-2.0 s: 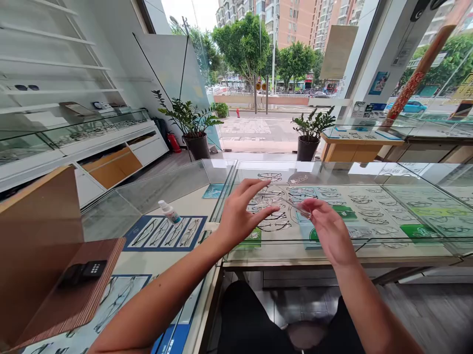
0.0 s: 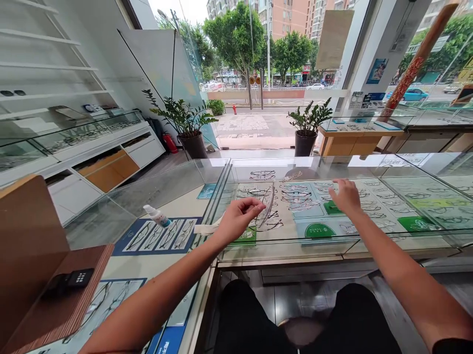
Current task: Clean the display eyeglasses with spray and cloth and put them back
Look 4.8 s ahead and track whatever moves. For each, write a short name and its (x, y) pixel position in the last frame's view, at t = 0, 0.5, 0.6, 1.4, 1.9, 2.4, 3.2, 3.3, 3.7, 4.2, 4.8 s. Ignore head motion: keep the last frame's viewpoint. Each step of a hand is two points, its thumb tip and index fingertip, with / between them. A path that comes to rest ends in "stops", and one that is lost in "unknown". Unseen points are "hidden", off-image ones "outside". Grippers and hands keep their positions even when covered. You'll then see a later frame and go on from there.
silver thin-rimmed eyeglasses: (267, 205) (263, 179) (264, 177) (266, 175) hidden hidden hidden hidden hidden hidden hidden
rose-red thin-rimmed eyeglasses: hidden hidden hidden hidden (267, 170) (240, 224) (232, 225) (234, 225) (238, 227) (245, 222) (238, 229)
left hand: (267, 206)/(263, 212) (256, 181)/(254, 183) (257, 180)/(256, 181) (261, 177)/(260, 176) (265, 170)/(261, 171) (242, 220)/(238, 225) (232, 226)/(232, 230) (234, 228)/(233, 231) (234, 229)/(235, 232) (235, 232)/(235, 236) (228, 227)/(229, 230)
right hand: (330, 188)/(332, 183) (333, 187)/(343, 181) (332, 186)/(343, 180) (328, 183)/(339, 178) (328, 183)/(339, 178) (337, 181)/(340, 179) (235, 230)/(239, 233) (236, 231)/(240, 235) (240, 229)/(244, 236) (259, 218)/(256, 224) (250, 228)/(247, 238)

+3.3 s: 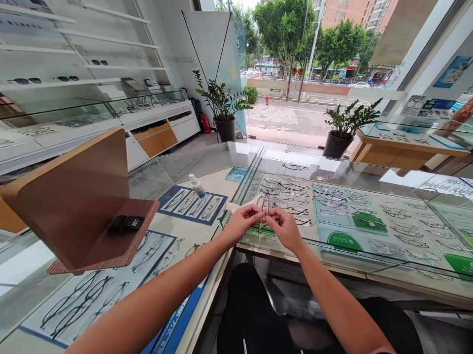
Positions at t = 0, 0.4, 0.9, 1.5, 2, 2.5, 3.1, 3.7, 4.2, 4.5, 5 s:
rose-red thin-rimmed eyeglasses: (265, 211) (268, 213) (276, 211) (268, 216) (263, 218) (269, 218) (296, 241) (318, 283) (333, 277) (332, 291) (295, 273)
small white spray bottle: (197, 186) (197, 186) (197, 186) (197, 186) (197, 186) (197, 186) (197, 186) (197, 186) (199, 185) (218, 186) (263, 247)
left hand: (266, 214)/(262, 217) (266, 215)/(263, 218) (266, 218)/(263, 222) (260, 211)/(258, 215) (261, 214)/(259, 218) (266, 222)/(268, 224) (292, 259)/(306, 243) (266, 225)/(276, 226) (209, 188)/(201, 181) (228, 184)/(223, 183) (264, 222)/(259, 259)
right hand: (266, 217)/(268, 222) (271, 217)/(272, 224) (291, 210)/(287, 216) (281, 218)/(276, 227) (268, 231)/(269, 240) (259, 229)/(262, 225) (293, 245)/(284, 234) (319, 266)/(302, 261) (339, 284)/(322, 287) (339, 274)/(324, 276) (295, 268)/(282, 278)

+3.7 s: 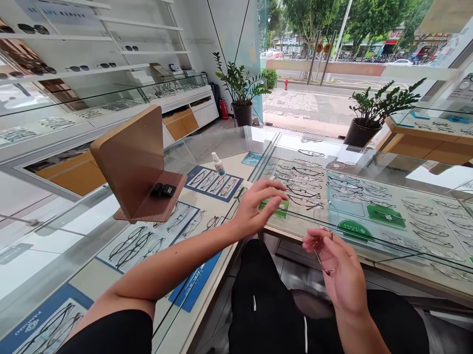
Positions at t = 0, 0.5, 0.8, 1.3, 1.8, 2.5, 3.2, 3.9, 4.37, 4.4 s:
rose-red thin-rimmed eyeglasses: (321, 251) (337, 247) (334, 257) (302, 241) (300, 239) (295, 238) (306, 233) (312, 234) stops
small white spray bottle: (218, 164) (218, 163) (236, 164) (275, 216) (270, 216) (280, 224) (241, 188) (218, 167) stops
left hand: (279, 196)/(287, 200) (227, 167)/(220, 160) (245, 162)/(241, 162) (277, 195)/(270, 227) (273, 190)/(270, 226) (288, 212)/(273, 232) (301, 233)/(276, 250) (226, 169)/(221, 171) (247, 172)/(238, 164) (248, 172)/(239, 163)
right hand: (325, 237)/(309, 232) (342, 254)/(326, 254) (342, 245)/(328, 245) (302, 236)/(289, 244) (300, 232)/(288, 240) (293, 233)/(281, 244) (311, 221)/(299, 226) (320, 225)/(308, 230) stops

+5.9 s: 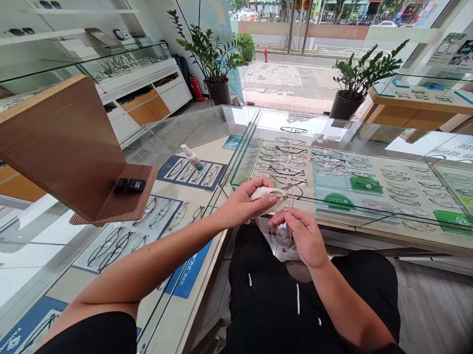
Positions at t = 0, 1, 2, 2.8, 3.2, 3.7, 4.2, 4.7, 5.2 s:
cream cleaning cloth: (268, 196) (269, 200) (272, 207) (278, 199) (283, 199) (276, 200) stops
left hand: (280, 199)/(271, 195) (279, 199)/(263, 190) (278, 201)/(259, 204) (284, 199)/(279, 197) (282, 201)/(276, 219) (283, 204)/(278, 205) (285, 209)/(276, 212) (283, 205)/(281, 201) (282, 204)/(280, 203)
right hand: (285, 214)/(273, 224) (283, 218)/(273, 231) (282, 218)/(273, 230) (282, 216)/(273, 229) (281, 215)/(272, 228) (275, 215)/(266, 227) (275, 214)/(266, 227) (279, 212)/(271, 226) (280, 212)/(272, 228)

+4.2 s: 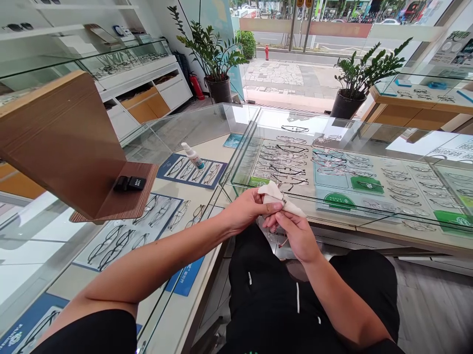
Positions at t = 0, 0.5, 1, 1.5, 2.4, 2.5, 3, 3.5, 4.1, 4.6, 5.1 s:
rose-red thin-rimmed eyeglasses: (279, 214) (281, 210) (280, 210) (281, 215) (301, 203) (298, 204) (290, 206) (288, 208) (288, 210) (288, 210) (291, 205)
cream cleaning cloth: (278, 199) (279, 196) (279, 197) (281, 201) (281, 210) (282, 215) (281, 218) (278, 222) (277, 223) (278, 223) hidden
left hand: (286, 208)/(276, 211) (284, 204)/(282, 200) (283, 203)/(280, 202) (285, 216)/(280, 207) (284, 202)/(286, 213) (289, 213)/(292, 218) (292, 222)/(287, 222) (292, 215)/(288, 216) stops
right hand: (275, 214)/(266, 227) (279, 211)/(271, 225) (280, 212)/(273, 227) (276, 217)/(269, 232) (307, 204)/(293, 207) (305, 203)/(290, 205) (293, 208)/(279, 206) (292, 208)/(277, 203) (291, 209)/(274, 203) (292, 207)/(276, 201) (290, 207)/(275, 197)

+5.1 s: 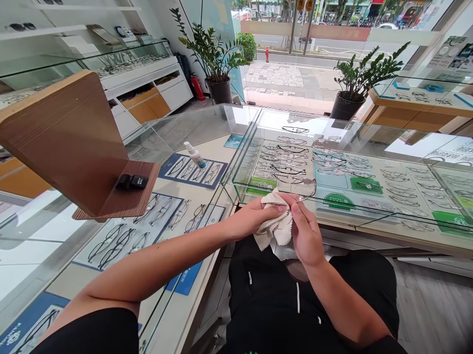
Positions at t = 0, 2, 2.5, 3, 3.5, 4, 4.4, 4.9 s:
rose-red thin-rimmed eyeglasses: (293, 204) (290, 203) (290, 203) (287, 209) (288, 212) (287, 206) (286, 204) (288, 200)
cream cleaning cloth: hidden hidden (278, 214) (268, 203) (271, 202) (278, 200) (280, 199) (281, 196)
right hand: (292, 205)/(277, 195) (292, 201)/(279, 192) (296, 199)/(285, 196) (297, 203)/(283, 206) (295, 204)/(282, 207) (292, 204)/(281, 210) (292, 204)/(283, 210) (297, 200)/(288, 205)

